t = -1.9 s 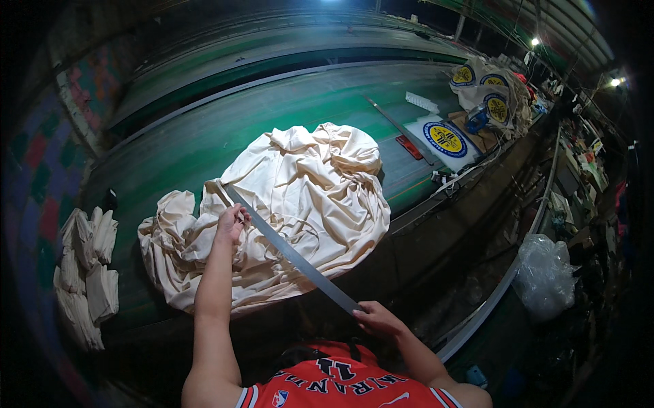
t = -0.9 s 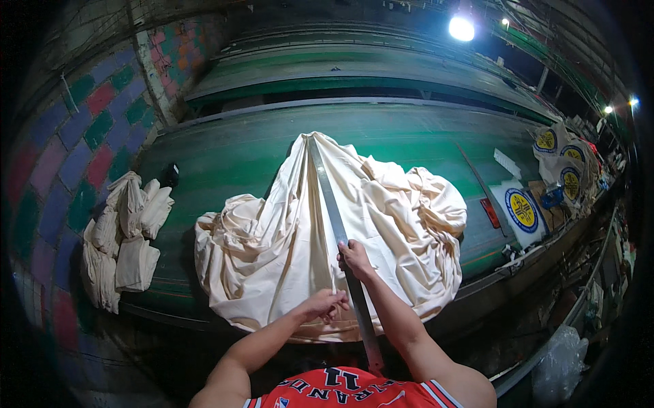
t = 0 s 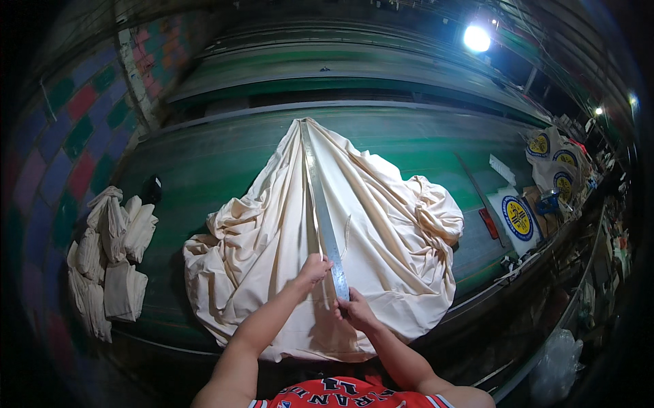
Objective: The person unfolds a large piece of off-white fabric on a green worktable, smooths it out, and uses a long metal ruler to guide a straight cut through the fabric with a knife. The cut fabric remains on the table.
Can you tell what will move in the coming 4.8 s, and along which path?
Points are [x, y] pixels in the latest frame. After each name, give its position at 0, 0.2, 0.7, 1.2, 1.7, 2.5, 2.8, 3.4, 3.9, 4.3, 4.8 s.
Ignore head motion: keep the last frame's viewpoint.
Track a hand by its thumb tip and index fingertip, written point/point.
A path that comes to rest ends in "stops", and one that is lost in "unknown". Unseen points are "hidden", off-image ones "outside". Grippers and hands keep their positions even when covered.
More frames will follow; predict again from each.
large off-white fabric sheet: [322, 245] [322, 243] [320, 232] [322, 231] [323, 230] [311, 229] [308, 231] [312, 233] [307, 233] [300, 230] [287, 226]
long metal ruler: [325, 224] [326, 222] [330, 214] [338, 205] [335, 217] [304, 229] [306, 225] [304, 237] [297, 266] [271, 250] [251, 229]
left hand: [333, 263]/[329, 266] [333, 264]/[332, 268] [330, 284]/[325, 276] [305, 304]/[300, 291] [270, 264]/[269, 265] [242, 217]/[235, 211] [212, 207]/[212, 207] [226, 209]/[228, 210] [212, 194]/[211, 193] [221, 215]/[217, 208] [200, 230]/[199, 232]
right hand: [338, 296]/[337, 294] [341, 285]/[340, 289] [339, 249]/[338, 256] [350, 248]/[350, 254] [355, 298]/[356, 302] [314, 303]/[313, 299] [319, 301]/[318, 307] [331, 330]/[331, 336] [343, 363]/[345, 369] [307, 326]/[308, 334] [272, 280]/[276, 291]

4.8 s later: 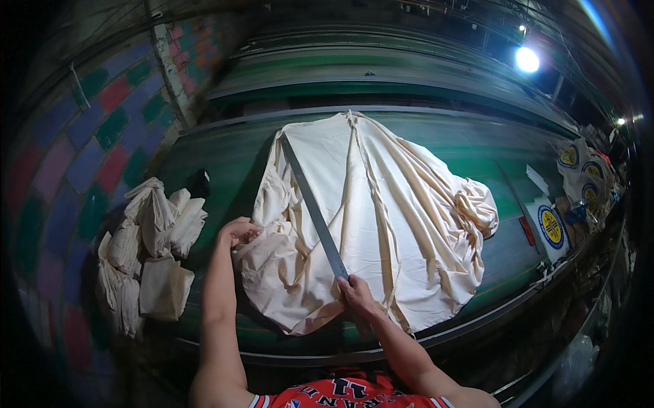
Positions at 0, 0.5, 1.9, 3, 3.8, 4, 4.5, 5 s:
large off-white fabric sheet: [356, 224] [340, 221] [332, 224] [339, 227] [346, 228] [350, 228] [365, 226] [377, 223]
long metal ruler: [321, 226] [303, 208] [283, 203] [333, 227] [361, 196] [364, 197] [390, 209] [434, 241]
left hand: [261, 227]/[258, 228] [199, 230]/[196, 220] [259, 341]/[253, 333] [341, 341]/[341, 335] [368, 340]/[372, 333] [375, 348]/[372, 341] [373, 322]/[363, 311] [423, 302]/[419, 293]
right hand: [340, 279]/[342, 289] [311, 242]/[314, 253] [296, 241]/[295, 240] [347, 282]/[346, 277] [364, 235]/[363, 233] [368, 239]/[366, 236] [403, 255]/[399, 252] [445, 301]/[440, 297]

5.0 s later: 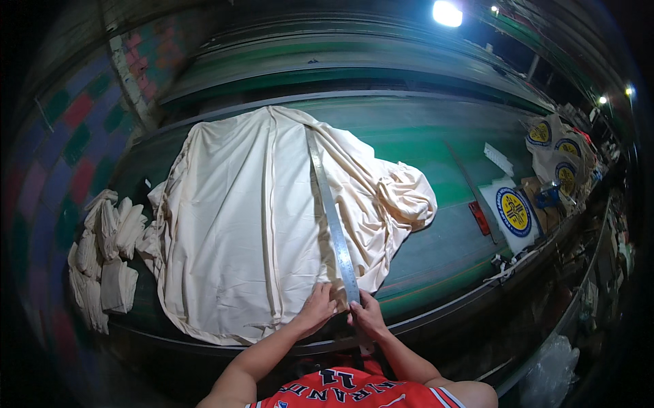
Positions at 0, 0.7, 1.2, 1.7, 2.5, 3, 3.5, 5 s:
large off-white fabric sheet: [276, 219] [269, 231] [284, 221] [290, 215] [291, 221] [290, 228] [290, 228] [303, 220]
long metal ruler: [338, 237] [325, 211] [334, 217] [344, 214] [331, 232] [331, 250] [326, 256] [339, 228]
left hand: [336, 301]/[332, 291] [351, 331]/[355, 327] [345, 274]/[347, 277] [361, 276]/[360, 281] [349, 303]/[349, 310] [348, 314]/[347, 321] [343, 337]/[343, 343] [341, 303]/[343, 311]
right hand: [352, 303]/[349, 298] [328, 252]/[327, 249] [367, 241]/[367, 246] [379, 218]/[374, 209] [407, 157]/[407, 157] [382, 227]/[368, 227] [408, 187]/[405, 182] [405, 197]/[402, 191]

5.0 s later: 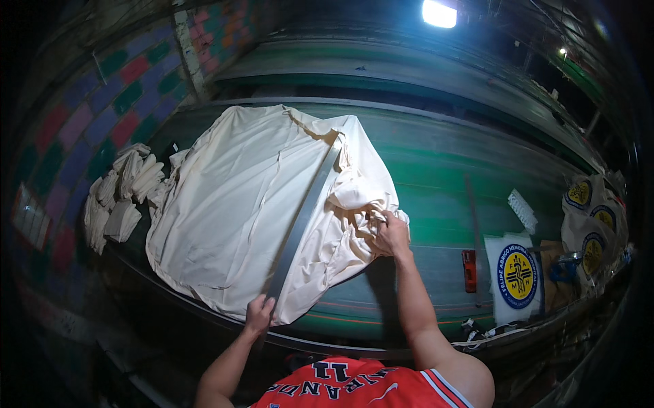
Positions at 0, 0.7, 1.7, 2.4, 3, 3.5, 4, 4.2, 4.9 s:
large off-white fabric sheet: [271, 212] [276, 206] [277, 205] [284, 210] [284, 212] [284, 212] [286, 210] [286, 209] [291, 207]
long metal ruler: [298, 230] [308, 225] [320, 208] [319, 209] [313, 226] [314, 216] [325, 198] [330, 189] [331, 192]
left hand: [273, 298]/[273, 307] [281, 296]/[282, 302] [310, 242]/[311, 249] [304, 247]/[305, 253] [294, 289]/[296, 296] [301, 276]/[302, 283] [314, 242]/[315, 249] [320, 228]/[321, 235] [320, 238]/[321, 244]
right hand: [382, 222]/[383, 214] [399, 227]/[399, 223] [393, 222]/[393, 215] [356, 326]/[366, 323] [377, 236]/[381, 224] [377, 237]/[381, 223] [377, 237]/[383, 231] [377, 244]/[384, 241] [402, 253]/[403, 253]

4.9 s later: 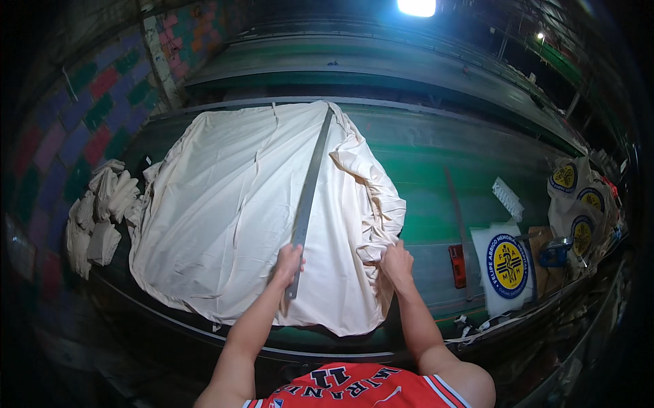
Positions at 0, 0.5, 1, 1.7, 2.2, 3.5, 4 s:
long metal ruler: [308, 198] [305, 236] [323, 210] [330, 204] [330, 235] stops
left hand: [301, 246]/[302, 252] [289, 307]/[290, 314] [312, 251]/[312, 258] [317, 247]/[317, 254] [309, 291]/[308, 299] [307, 295]/[307, 299] [305, 295]/[306, 299]
right hand: [387, 255]/[388, 254] [377, 240]/[380, 234] [399, 228]/[402, 220] [358, 283]/[356, 275] [389, 298]/[390, 290] [367, 293]/[372, 287] [363, 319]/[362, 313]

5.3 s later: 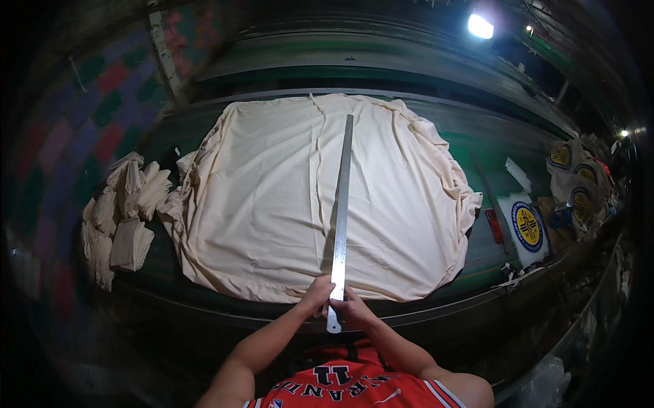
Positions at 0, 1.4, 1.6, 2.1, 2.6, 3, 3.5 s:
long metal ruler: [341, 219] [336, 186] [333, 184] [323, 169] [309, 165] [320, 168] [319, 184]
left hand: [336, 284]/[340, 287] [274, 253]/[272, 254] [268, 255]/[267, 254] [279, 239]/[281, 237] [290, 249]/[293, 251] [304, 294]/[299, 295] [292, 276]/[288, 274]
right hand: [330, 301]/[329, 288] [347, 247]/[348, 252] [342, 241]/[343, 246] [327, 218]/[328, 224] [307, 211]/[309, 217] [325, 216]/[327, 222] [334, 249]/[337, 254]

